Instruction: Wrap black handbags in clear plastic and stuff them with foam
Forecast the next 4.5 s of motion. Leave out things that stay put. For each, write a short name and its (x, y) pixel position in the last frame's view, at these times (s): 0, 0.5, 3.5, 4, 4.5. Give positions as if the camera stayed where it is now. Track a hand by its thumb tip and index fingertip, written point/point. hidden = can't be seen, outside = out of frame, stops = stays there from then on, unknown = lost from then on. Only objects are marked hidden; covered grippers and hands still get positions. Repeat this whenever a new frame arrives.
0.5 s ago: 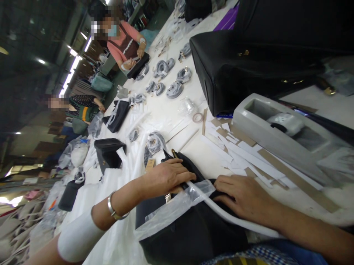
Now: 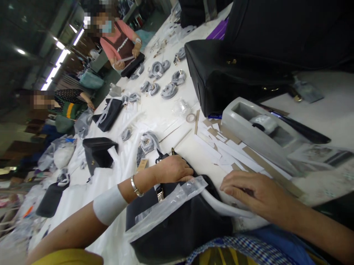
black handbag with gold clasp: (174, 213) (174, 208) (171, 175) (160, 217) (159, 242)
clear plastic band: (169, 206) (157, 223) (165, 198) stops
rolled white foam strip: (221, 208) (208, 199) hidden hidden hidden
white foam sheet: hidden hidden (99, 116) (19, 241) (76, 247)
left hand: (195, 182)/(186, 177) (188, 200)/(189, 187) unknown
right hand: (222, 191)/(221, 196) (231, 205)/(222, 207) (116, 125)/(118, 123) (68, 242)/(84, 223) (100, 243)/(116, 236)

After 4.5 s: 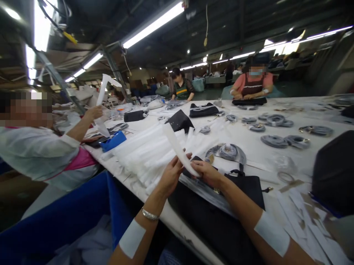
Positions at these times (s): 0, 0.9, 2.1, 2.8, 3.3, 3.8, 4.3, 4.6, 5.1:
black handbag with gold clasp: (218, 206) (220, 208) (210, 192) (219, 196) (226, 207) (227, 205) (233, 212) (236, 211) (241, 214)
clear plastic band: (207, 193) (205, 192) (240, 237) stops
white foam sheet: (180, 151) (183, 156) (186, 172) (188, 186) (191, 188) (194, 190) (201, 199) (202, 200) (197, 199)
left hand: (184, 158)/(187, 152) (180, 149)/(180, 150) (173, 195)/(177, 198) (177, 197)/(184, 199) (184, 202)/(191, 192) (184, 200)/(192, 198) (187, 204)/(187, 206) (188, 205)/(189, 207) (190, 207)/(190, 203)
right hand: (191, 163)/(188, 170) (187, 170)/(190, 168) (187, 171)/(187, 172) (190, 183)/(193, 183) unknown

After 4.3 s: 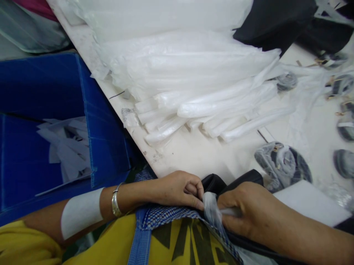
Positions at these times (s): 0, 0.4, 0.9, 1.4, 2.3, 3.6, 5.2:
black handbag with gold clasp: (249, 228) (255, 230) (260, 238) (266, 243) (260, 236) (274, 256) outside
white foam sheet: (230, 212) (228, 212) (221, 203) (229, 201) (215, 212) (236, 198) hidden
left hand: (208, 212)/(202, 203) (209, 215)/(202, 200) (210, 217)/(207, 198) (200, 200)/(197, 199) unknown
right hand: (222, 216)/(232, 227) (220, 215)/(227, 223) (214, 205)/(225, 217) (237, 208)/(236, 201) (228, 219)/(232, 224) (267, 207)/(261, 186) (325, 257)/(323, 229)

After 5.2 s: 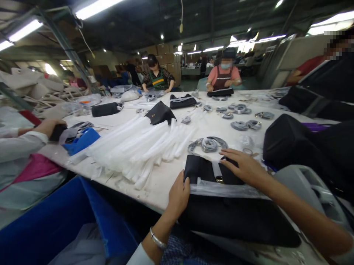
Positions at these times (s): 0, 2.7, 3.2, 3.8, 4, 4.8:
plain black handbag: (290, 144) (292, 149) outside (295, 89) (226, 156) (229, 190)
left hand: (188, 178)/(185, 170) (197, 127)/(200, 127) (215, 131)/(221, 133) (214, 134)/(210, 122) (186, 152)/(178, 145) (191, 209)/(181, 184)
right hand: (222, 162)/(218, 155) (284, 134)/(285, 138) outside (333, 115)/(328, 104) (225, 179)/(227, 167) (248, 209)/(242, 180)

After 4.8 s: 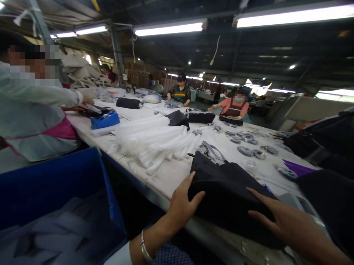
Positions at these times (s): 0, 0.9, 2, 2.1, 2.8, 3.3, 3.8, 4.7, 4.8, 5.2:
plain black handbag: (232, 195) (224, 199) (227, 203) (230, 204) (235, 200) (226, 202) (226, 202) (223, 196) (226, 194) (218, 195)
rolled white foam strip: hidden hidden hidden hidden hidden hidden hidden (196, 143) (198, 141) (206, 130)
right hand: (249, 211)/(246, 187) (211, 179)/(205, 171) (206, 177)/(198, 177) (206, 177)/(202, 186) (263, 183)/(255, 179) (275, 209)/(267, 209) (262, 205)/(264, 200) (195, 147)/(195, 145) unknown

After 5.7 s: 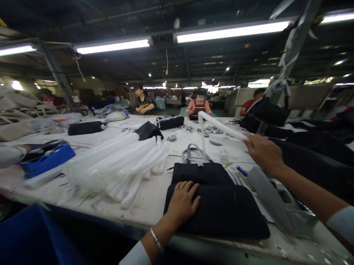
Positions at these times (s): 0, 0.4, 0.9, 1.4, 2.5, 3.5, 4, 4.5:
plain black handbag: (213, 200) (215, 201) (213, 201) (211, 201) (209, 202) (210, 200) (207, 193) (211, 176)
rolled white foam strip: (221, 127) (205, 180) hidden hidden hidden hidden hidden hidden
left hand: (200, 197)/(200, 184) (196, 193)/(195, 179) (195, 189)/(194, 180) (169, 190)/(162, 197) (179, 187)/(172, 189) (209, 204)/(210, 191) (208, 197)/(205, 185) (202, 178)/(199, 164)
right hand: (243, 141)/(243, 134) (232, 182)/(221, 183) (218, 190)/(214, 185) (219, 187)/(217, 190) (233, 186)/(233, 182) (237, 188)/(237, 186) (243, 195)/(231, 198) (208, 176)/(199, 165)

